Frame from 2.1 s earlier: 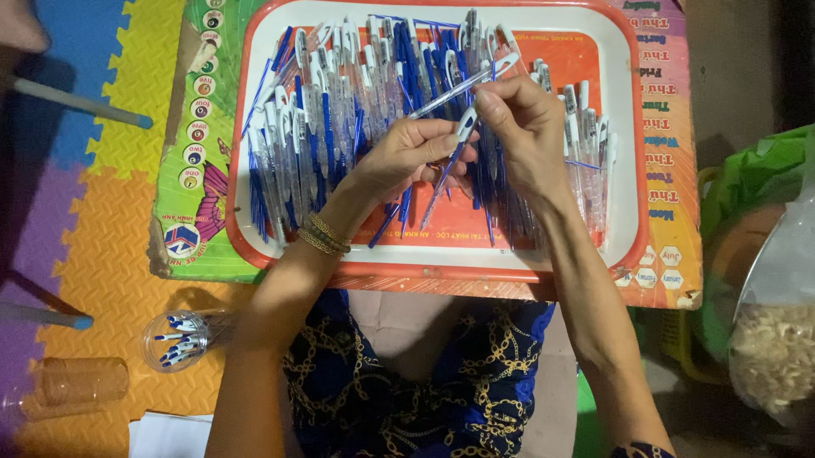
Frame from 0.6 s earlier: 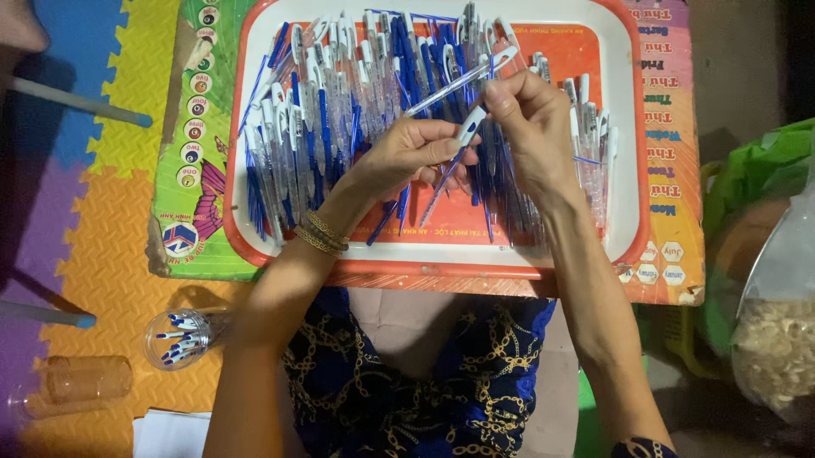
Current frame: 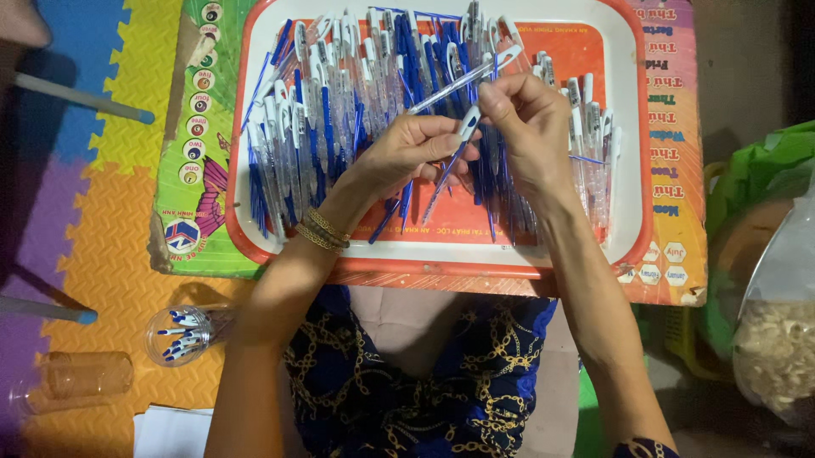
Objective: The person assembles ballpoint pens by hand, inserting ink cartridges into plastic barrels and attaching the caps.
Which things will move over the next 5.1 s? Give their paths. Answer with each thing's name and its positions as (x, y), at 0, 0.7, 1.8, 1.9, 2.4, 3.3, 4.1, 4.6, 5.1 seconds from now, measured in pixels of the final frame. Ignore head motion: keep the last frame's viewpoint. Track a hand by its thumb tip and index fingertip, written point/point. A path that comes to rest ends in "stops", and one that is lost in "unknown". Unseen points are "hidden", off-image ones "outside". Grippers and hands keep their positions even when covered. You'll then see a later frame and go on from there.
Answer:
right hand: (482, 91)/(485, 102) (487, 89)/(476, 98) (483, 91)/(471, 92) (485, 90)/(475, 107) (484, 89)/(471, 85) (487, 85)/(474, 82) (490, 90)/(468, 80) (491, 87)/(475, 77) (490, 85)/(484, 96)

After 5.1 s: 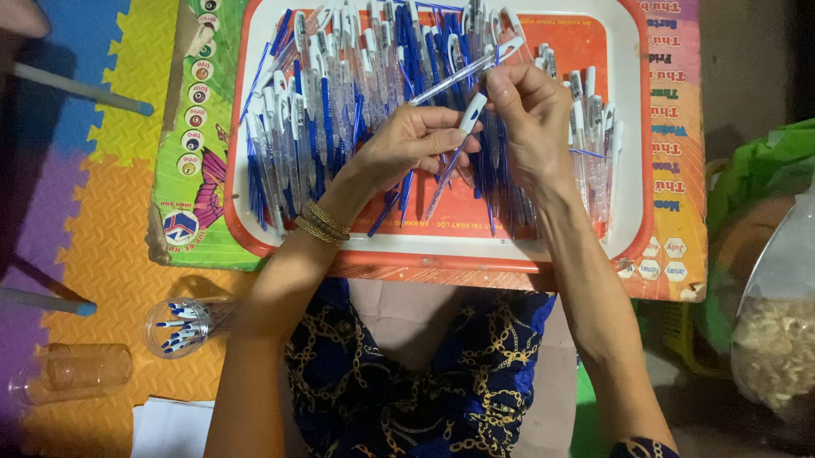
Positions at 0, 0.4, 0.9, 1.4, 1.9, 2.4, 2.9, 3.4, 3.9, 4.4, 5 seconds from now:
clear pen barrel with white clip: (455, 153) (451, 150) (451, 146) (431, 140) (452, 169) (448, 183) (449, 180) (449, 178) (451, 184) (459, 176) (468, 162)
blue ink cartridge: (460, 144) (454, 141) (456, 132) (433, 128) (455, 158) (452, 170) (453, 166) (453, 166) (456, 172) (464, 164) (474, 151)
left hand: (464, 136)/(479, 129) (459, 131)/(473, 127) (462, 125)/(475, 117) (438, 124)/(451, 105) (460, 140)/(477, 135) (455, 161)/(471, 151) (453, 158)/(474, 141) (455, 157)/(475, 140) (461, 163)/(480, 154) (477, 160)/(478, 153) (482, 144)/(491, 134)
right hand: (490, 76)/(485, 87) (491, 81)/(482, 99) (493, 75)/(492, 47) (471, 92)/(469, 46) (472, 108)/(468, 82) (468, 122)/(463, 96) (478, 116)/(474, 91) (480, 107)/(467, 93) (472, 103)/(471, 112) (488, 91)/(487, 106) (497, 77)/(499, 89)

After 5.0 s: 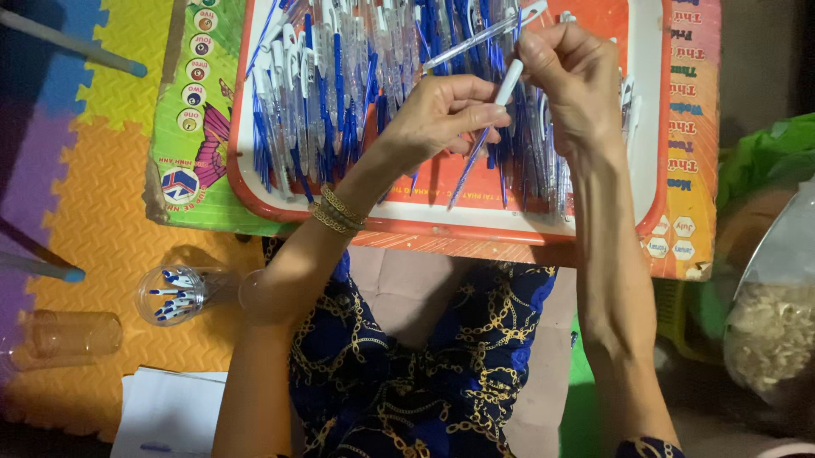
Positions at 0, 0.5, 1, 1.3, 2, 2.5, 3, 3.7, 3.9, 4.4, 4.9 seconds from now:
clear pen barrel with white clip: (484, 132) (471, 123) (469, 124) (470, 123) (468, 125) (468, 120) (463, 129) stops
blue ink cartridge: (490, 121) (478, 110) (478, 111) (479, 108) (477, 112) (474, 107) (471, 117) stops
left hand: (501, 112)/(508, 104) (483, 101)/(498, 95) (482, 101)/(499, 99) (482, 104)/(497, 102) (482, 101)/(498, 100) (478, 97)/(495, 95) (479, 104)/(493, 107) stops
right hand: (521, 41)/(521, 55) (511, 43)/(511, 49) (513, 45)/(510, 56) (515, 43)/(501, 48) (512, 39)/(507, 59) (510, 42)/(504, 38) (500, 56)/(502, 60) (521, 49)/(497, 51) (519, 50)/(497, 62) (505, 52)/(500, 72) (508, 53)/(510, 46)

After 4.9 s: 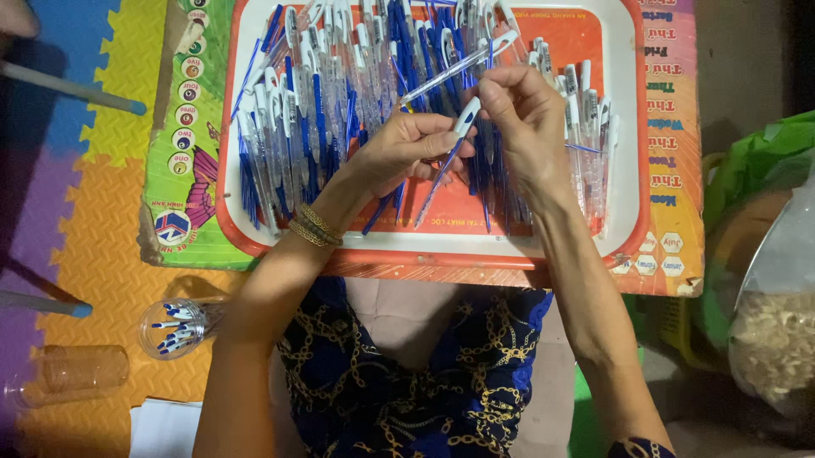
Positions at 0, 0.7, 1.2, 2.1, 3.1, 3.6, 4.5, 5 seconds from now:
blue ink cartridge: (453, 150) (453, 149) (485, 122) (500, 109) (490, 114) (486, 118) (479, 125) (482, 117)
left hand: (457, 140)/(473, 138) (457, 145)/(473, 141) (461, 156)/(478, 152) (466, 166)/(476, 157) (459, 155)/(475, 156) (458, 156)/(476, 152) (454, 149)/(472, 154) (459, 148)/(478, 141)
right hand: (481, 87)/(483, 79) (486, 93)/(467, 93) (521, 65)/(516, 82) (555, 52)/(539, 40) (542, 62)/(528, 49) (537, 66)/(522, 58) (513, 79)/(509, 62) (509, 68)/(514, 50)

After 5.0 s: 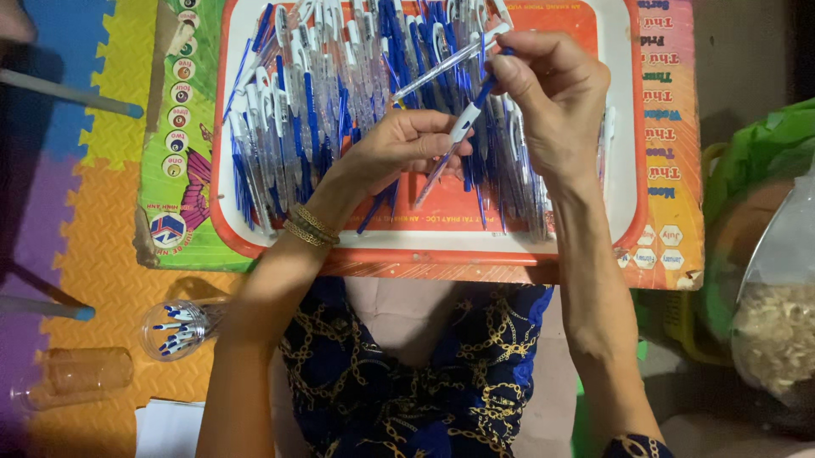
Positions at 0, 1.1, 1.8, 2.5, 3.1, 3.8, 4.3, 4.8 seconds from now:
blue ink cartridge: (472, 111) (449, 109) (442, 110) (436, 137) (441, 137) (435, 144) (447, 140) (444, 127)
left hand: (450, 142)/(471, 135) (444, 139)/(468, 125) (435, 136)/(465, 119) (440, 132)/(461, 121) (445, 131)/(467, 119) (442, 136)/(460, 131) (447, 140)/(473, 127) (446, 126)/(463, 105)
right hand: (498, 60)/(503, 41) (472, 56)/(468, 33) (462, 58)/(468, 41) (467, 85)/(458, 67) (472, 72)/(475, 72) (468, 95)/(467, 105) (473, 71)/(459, 79) (506, 73)/(488, 61)

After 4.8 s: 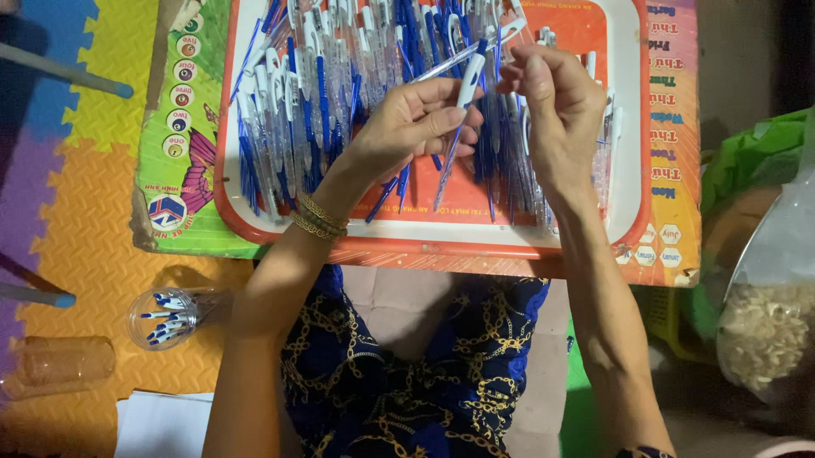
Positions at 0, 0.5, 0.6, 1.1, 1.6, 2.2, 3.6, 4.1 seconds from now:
clear pen barrel with white clip: (457, 130) (460, 132) (457, 132) (447, 143) (449, 147) (453, 149) (448, 156) (442, 158)
blue ink cartridge: (461, 117) (463, 119) (462, 119) (452, 133) (455, 136) (460, 139) (454, 146) (448, 148)
left hand: (465, 116)/(481, 96) (466, 116)/(483, 96) (465, 116)/(482, 102) (459, 117)/(478, 111) (463, 121)/(481, 119) (464, 124)/(484, 121) (463, 124)/(481, 122) (459, 123)/(476, 120)
right hand: (533, 63)/(512, 52) (508, 71)/(497, 38) (507, 70)/(491, 42) (494, 81)/(483, 82) (508, 69)/(487, 71) (497, 71)/(492, 77) (488, 79)/(483, 84) (487, 92)/(473, 91)

